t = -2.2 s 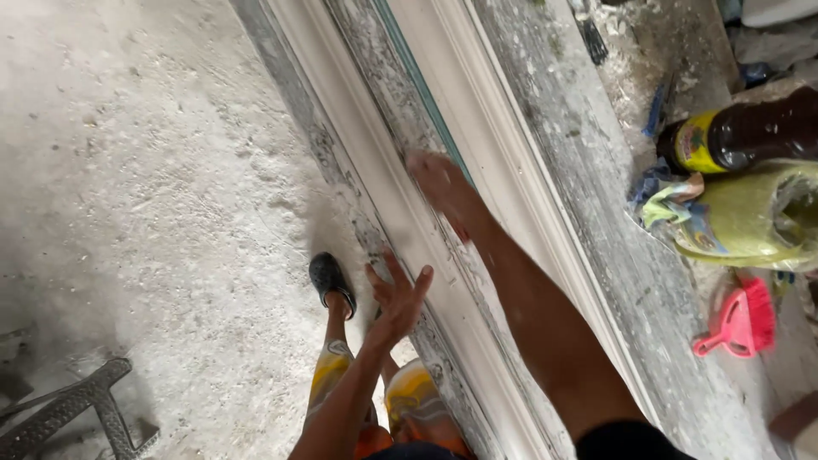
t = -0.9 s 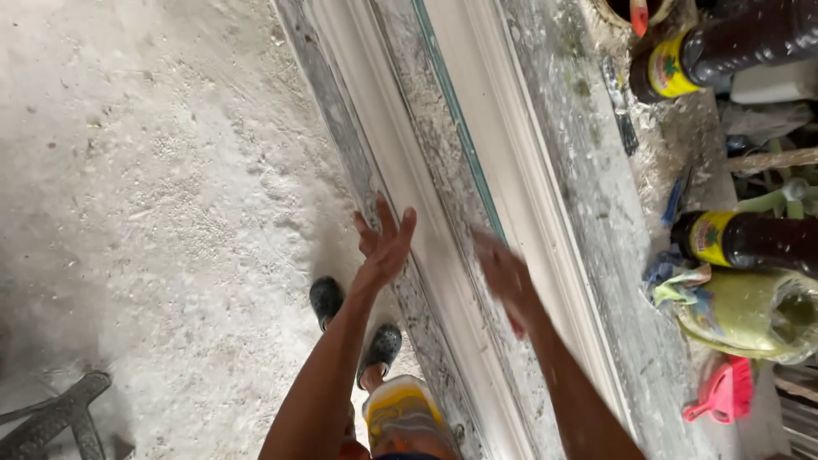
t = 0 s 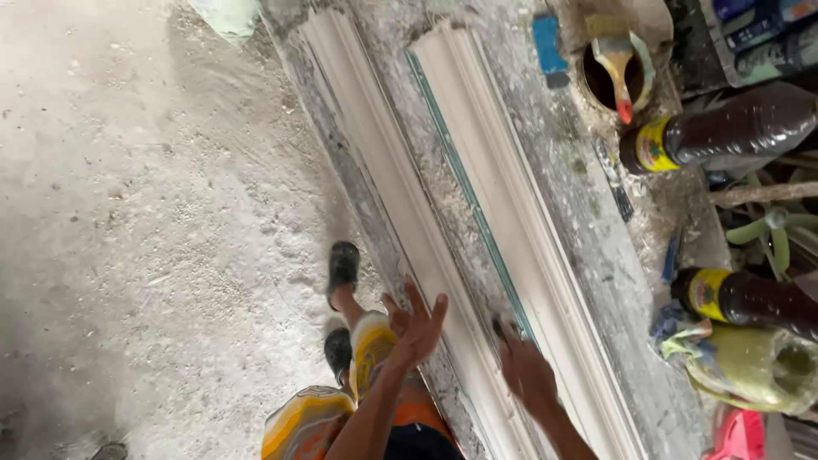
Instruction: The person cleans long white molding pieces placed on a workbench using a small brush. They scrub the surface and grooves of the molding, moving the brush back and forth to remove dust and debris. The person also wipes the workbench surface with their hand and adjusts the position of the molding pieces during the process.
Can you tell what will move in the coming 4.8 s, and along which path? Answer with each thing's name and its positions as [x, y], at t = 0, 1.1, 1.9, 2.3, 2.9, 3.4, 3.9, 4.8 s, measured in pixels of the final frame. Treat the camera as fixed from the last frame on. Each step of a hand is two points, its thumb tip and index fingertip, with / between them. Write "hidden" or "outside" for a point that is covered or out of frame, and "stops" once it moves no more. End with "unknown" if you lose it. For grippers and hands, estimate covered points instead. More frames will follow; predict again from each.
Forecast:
small metal scraper with red-tipped wooden handle: [510, 349] [428, 133] [380, 191] [359, 195] [351, 164] [344, 141] [354, 232] [326, 124]
left hand: [444, 296]/[404, 280] [348, 44]/[322, 55] [332, 54]/[322, 61] outside/[304, 8] outside outside outside outside
right hand: [498, 329]/[495, 306] [406, 99]/[405, 107] [377, 176]/[382, 182] [354, 181]/[363, 188] [344, 140]/[352, 153] [340, 118]/[348, 122] [342, 222]/[358, 203] [313, 118]/[329, 90]

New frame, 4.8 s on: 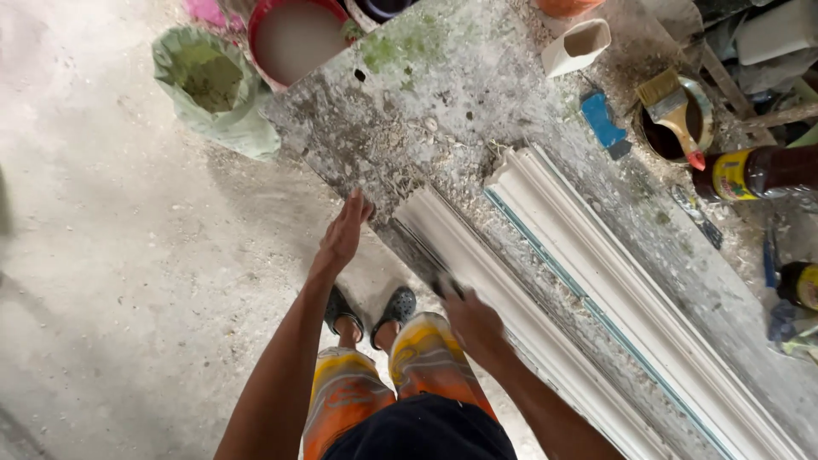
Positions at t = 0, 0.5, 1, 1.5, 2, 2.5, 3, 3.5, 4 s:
small metal scraper with red-tipped wooden handle: [460, 307] [500, 332] [460, 297] [497, 323] [413, 215] [514, 371] [383, 227] [307, 144] [321, 107]
left hand: [358, 196]/[357, 192] [282, 311]/[274, 313] unknown
right hand: [445, 306]/[443, 271] [489, 320]/[488, 309] [454, 294]/[456, 279] [483, 313]/[488, 313] [402, 222]/[397, 209] [496, 367]/[497, 338] [376, 234]/[365, 198] [292, 121]/[295, 122] [306, 101]/[313, 100]

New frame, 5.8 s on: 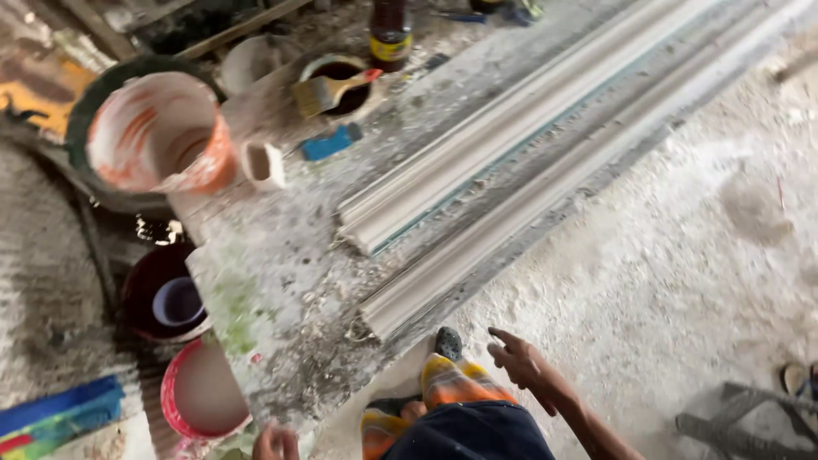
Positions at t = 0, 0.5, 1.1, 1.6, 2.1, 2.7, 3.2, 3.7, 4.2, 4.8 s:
small metal scraper with red-tipped wooden handle: [521, 368] [493, 374] [392, 372] [467, 319] [557, 242] [601, 200] [530, 253] [550, 255] [521, 282] [597, 221]
left hand: [291, 414]/[276, 406] [401, 329]/[379, 291] [409, 320]/[385, 277] [405, 312]/[384, 282] [479, 259]/[467, 234] [511, 232]/[509, 206] [522, 224]/[514, 198] [526, 225]/[516, 196] [529, 229]/[513, 194] [527, 233]/[511, 195]
right hand: [489, 348]/[485, 330] [480, 340]/[474, 330] [412, 346]/[425, 342] [484, 292]/[475, 293] [574, 219]/[561, 223] [616, 184]/[603, 185] [542, 235]/[553, 232] [567, 239]/[554, 246] [537, 266]/[518, 272] [608, 207]/[596, 209]

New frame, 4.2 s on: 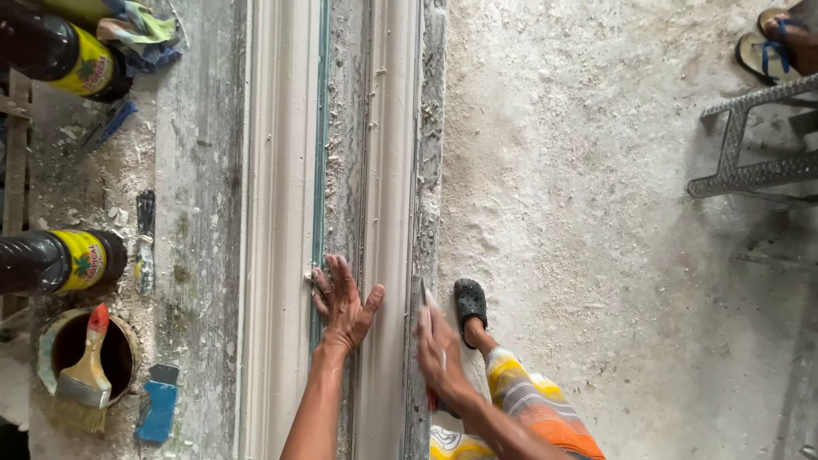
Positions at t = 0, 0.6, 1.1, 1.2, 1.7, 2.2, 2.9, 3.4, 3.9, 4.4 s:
small metal scraper with red-tipped wooden handle: [428, 345] [426, 198] [429, 241] [429, 246] [426, 183] [435, 151] [423, 80] [418, 115] [412, 237] [424, 165]
left hand: [381, 290]/[335, 256] [383, 293]/[335, 259] [381, 299]/[335, 264] [380, 299]/[334, 265] [378, 303]/[331, 269] [372, 298]/[328, 266] [376, 213]/[328, 177] stops
right hand: [424, 314]/[417, 331] [420, 173]/[413, 187] [429, 218]/[421, 230] [426, 226]/[419, 242] [426, 169]/[416, 176] [434, 122]/[422, 130] [414, 55]/[408, 75] [411, 76]/[405, 101] [410, 179]/[405, 185] [423, 129]/[412, 150]

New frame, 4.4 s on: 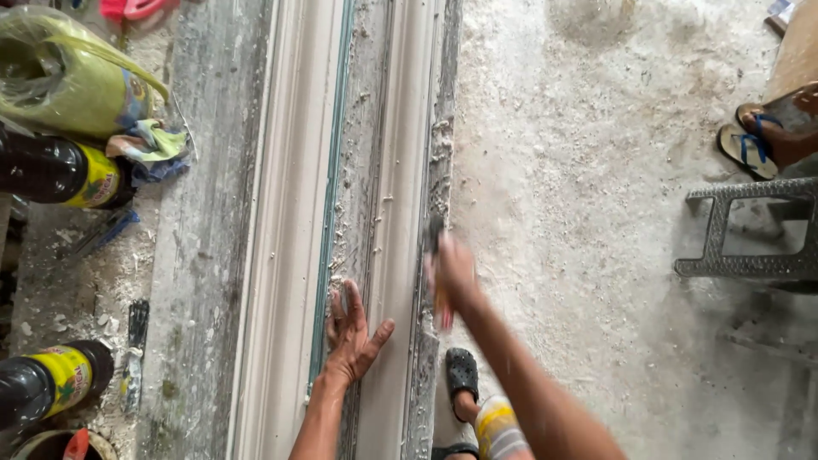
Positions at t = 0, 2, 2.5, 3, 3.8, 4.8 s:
small metal scraper with red-tipped wooden handle: [442, 275] [437, 114] [418, 164] [420, 264] [413, 36] [408, 210]
right hand: [442, 239]/[430, 258] [422, 106]/[420, 124] [405, 135]/[404, 156] [404, 212]/[408, 207] [404, 5]/[403, 28] [415, 176]/[406, 184]

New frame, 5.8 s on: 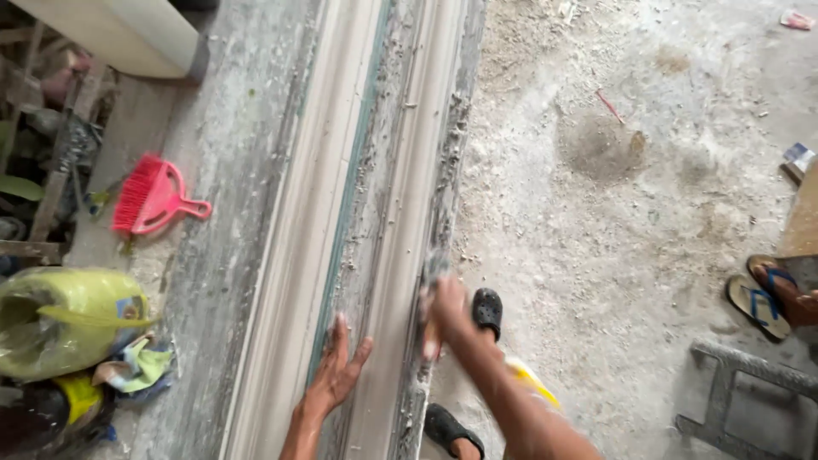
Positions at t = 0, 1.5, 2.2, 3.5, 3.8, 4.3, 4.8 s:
small metal scraper with red-tipped wooden handle: [435, 310] [405, 418] [403, 411] [400, 239] [435, 92] [413, 225] [403, 304]
left hand: [367, 341]/[336, 317] [363, 318]/[340, 297] [360, 342]/[336, 316] [360, 237]/[343, 210] [361, 239]/[345, 213] stops
right hand: [443, 259]/[434, 270] [400, 378]/[404, 363] [398, 372]/[411, 350] [391, 202]/[400, 176] [422, 65]/[422, 85] [408, 195]/[413, 194] [417, 266]/[404, 271]

